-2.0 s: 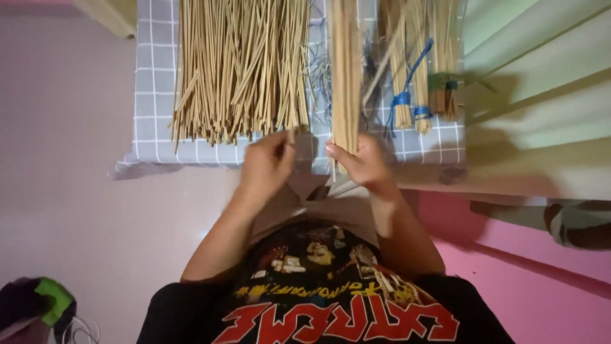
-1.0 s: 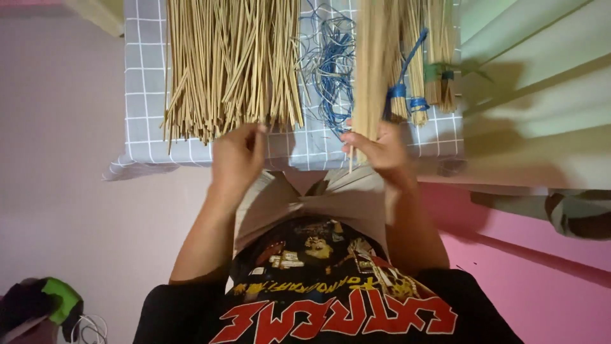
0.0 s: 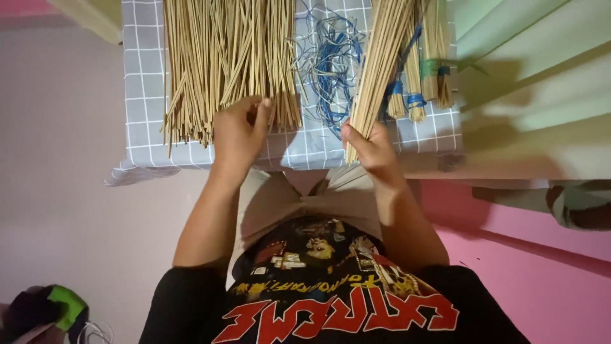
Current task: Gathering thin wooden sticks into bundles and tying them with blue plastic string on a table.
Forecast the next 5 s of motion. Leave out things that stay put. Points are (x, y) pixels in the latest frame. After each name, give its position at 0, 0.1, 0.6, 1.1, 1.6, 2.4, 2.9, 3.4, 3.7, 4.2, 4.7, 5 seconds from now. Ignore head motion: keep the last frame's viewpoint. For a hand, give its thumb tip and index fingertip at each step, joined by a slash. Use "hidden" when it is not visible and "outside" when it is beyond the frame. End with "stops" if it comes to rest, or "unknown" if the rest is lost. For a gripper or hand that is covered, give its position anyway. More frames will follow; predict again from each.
bunch of thin wooden sticks: (379, 67) (377, 66) (342, 70) (389, 54) (403, 43) (351, 69) (369, 57) (347, 60) (343, 44) (371, 43) (341, 53) (365, 44)
single thin wooden stick: hidden hidden (299, 45) (299, 45) (285, 30) hidden hidden hidden hidden hidden hidden hidden
left hand: (267, 102)/(265, 100) (264, 93)/(252, 88) (315, 160)/(315, 161) (252, 105)/(249, 103) (307, 93)/(312, 74) (327, 167)/(323, 157) (266, 138)/(272, 132) (323, 167)/(317, 156) (306, 161)/(310, 155) (249, 98)/(247, 96) (315, 162)/(315, 160) (260, 130)/(267, 131)
right hand: (343, 125)/(343, 129) (343, 128)/(344, 130) (312, 138)/(312, 139) (346, 136)/(348, 131) (354, 141)/(356, 134) (319, 141)/(322, 136) (340, 132)/(339, 126) (304, 143)/(305, 138) (313, 136)/(316, 136) (336, 127)/(336, 136) (313, 126)/(320, 147) (329, 125)/(335, 148)

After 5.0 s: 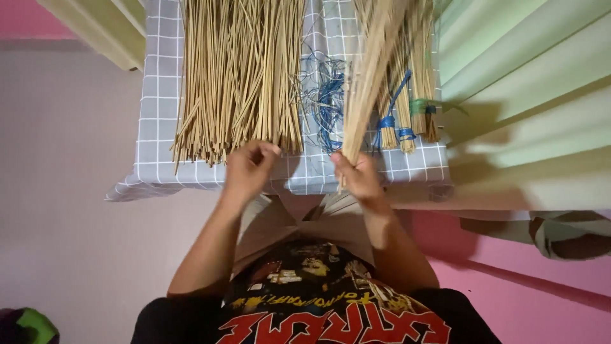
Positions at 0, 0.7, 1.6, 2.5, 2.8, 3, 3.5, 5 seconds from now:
bunch of thin wooden sticks: (368, 84) (345, 90) (342, 91) (372, 91) (353, 90) (381, 74) (399, 73) (364, 79)
left hand: (268, 154)/(275, 154) (326, 190)/(321, 184) (302, 181)/(307, 179) (297, 173)/(304, 172) (308, 193)/(310, 189) (272, 169)/(274, 171) (243, 125)/(245, 132) (324, 183)/(322, 178)
right hand: (333, 152)/(338, 173) (323, 151)/(318, 165) (308, 163)/(307, 167) (329, 153)/(327, 160) (318, 161)/(318, 165) (338, 155)/(335, 156) (355, 164)/(351, 165) (323, 150)/(322, 151)

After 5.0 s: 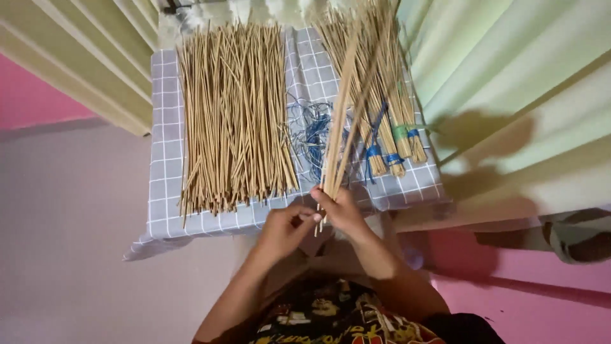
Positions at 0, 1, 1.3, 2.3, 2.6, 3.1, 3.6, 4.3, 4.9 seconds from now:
bunch of thin wooden sticks: (346, 119) (357, 114) (341, 109) (349, 127) (326, 131) (312, 123) (353, 107) (314, 118) (316, 126)
left hand: (317, 221)/(315, 216) (246, 158)/(238, 151) (318, 221)/(317, 222) (256, 180)/(255, 176) (307, 222)/(308, 215) (307, 227)/(307, 217) (257, 182)/(248, 181) (308, 219)/(308, 216) (294, 202)/(294, 220)
right hand: (315, 187)/(315, 188) (334, 180)/(329, 201) (319, 184)/(318, 199) (329, 187)/(331, 215) (317, 188)/(313, 201) (301, 190)/(308, 207) (332, 183)/(333, 206) (304, 190)/(308, 209) (296, 197)/(300, 220)

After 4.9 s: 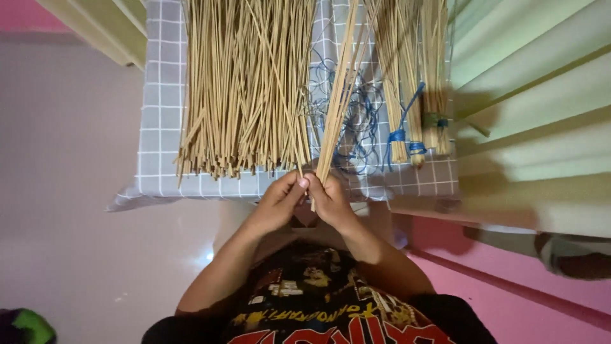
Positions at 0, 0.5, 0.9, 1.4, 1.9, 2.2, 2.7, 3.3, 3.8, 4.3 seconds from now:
bunch of thin wooden sticks: (340, 96) (389, 93) (343, 111) (359, 93) (390, 96) (368, 90) (410, 89) (344, 98) (409, 89) (338, 97)
left hand: (307, 177)/(304, 196) (298, 179)/(292, 191) (323, 201)/(320, 199) (292, 180)/(298, 176) (287, 175)/(284, 166) (318, 203)/(314, 180) (263, 150)/(255, 140) (317, 201)/(326, 197) (261, 152)/(267, 154) (307, 188)/(308, 187)
right hand: (308, 172)/(309, 196) (346, 171)/(341, 184) (325, 165)/(305, 172) (335, 171)/(325, 181) (341, 176)/(324, 181) (326, 168)/(317, 182) (369, 159)/(358, 174) (325, 168)/(309, 175) (366, 155)/(355, 177) (309, 160)/(307, 181)

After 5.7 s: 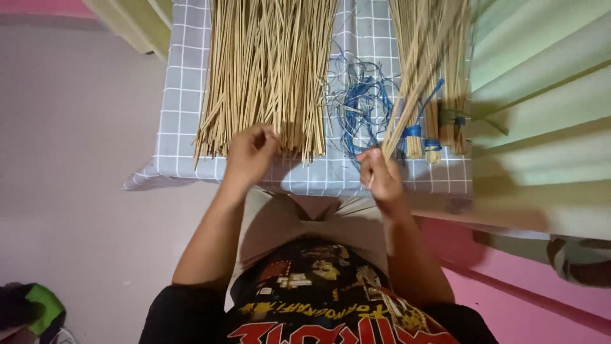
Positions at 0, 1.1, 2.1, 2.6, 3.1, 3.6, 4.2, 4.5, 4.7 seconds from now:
bunch of thin wooden sticks: (415, 86) (413, 101) (384, 87) (427, 92) (394, 95) (393, 85) (347, 81) (350, 89) (361, 92)
left hand: (272, 140)/(279, 140) (248, 125)/(244, 121) (309, 180)/(316, 176) (268, 140)/(265, 136) (331, 192)/(336, 192) (237, 144)/(238, 144) (310, 172)/(309, 163) (325, 191)/(328, 175) (311, 182)/(316, 164)
right hand: (379, 149)/(356, 161) (380, 160)/(358, 171) (350, 163)/(328, 169) (382, 164)/(359, 169) (339, 163)/(317, 161) (392, 161)/(376, 160) (336, 157)/(328, 147) (333, 168)/(323, 159) (344, 163)/(334, 153)

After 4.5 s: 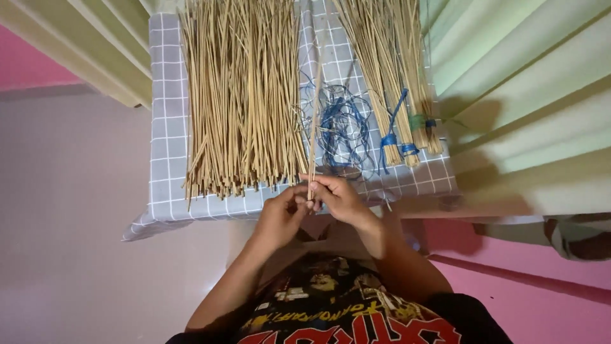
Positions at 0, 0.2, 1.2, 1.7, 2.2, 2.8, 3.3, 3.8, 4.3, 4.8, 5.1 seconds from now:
tangle of blue plastic string: (339, 126) (339, 126) (339, 126) (339, 126) (339, 126) (343, 81) (322, 96) (317, 97) (349, 92) (371, 96) (374, 103)
left hand: (309, 207)/(309, 192) (294, 200)/(296, 183) (234, 197)/(237, 191) (258, 191)/(261, 187) (265, 200)/(266, 197) (268, 203)/(269, 198) (265, 203)/(266, 200) (267, 203)/(267, 201) (270, 204)/(271, 198) (288, 179)/(285, 164) (330, 143)/(299, 80)
right hand: (313, 184)/(304, 177) (323, 178)/(313, 170) (324, 159)/(318, 148) (395, 166)/(397, 158) (350, 169)/(345, 157) (366, 83)/(359, 63) (339, 123)/(341, 90) (314, 112)/(309, 57) (354, 92)/(347, 76) (378, 75)/(385, 70) (391, 69)/(405, 53)

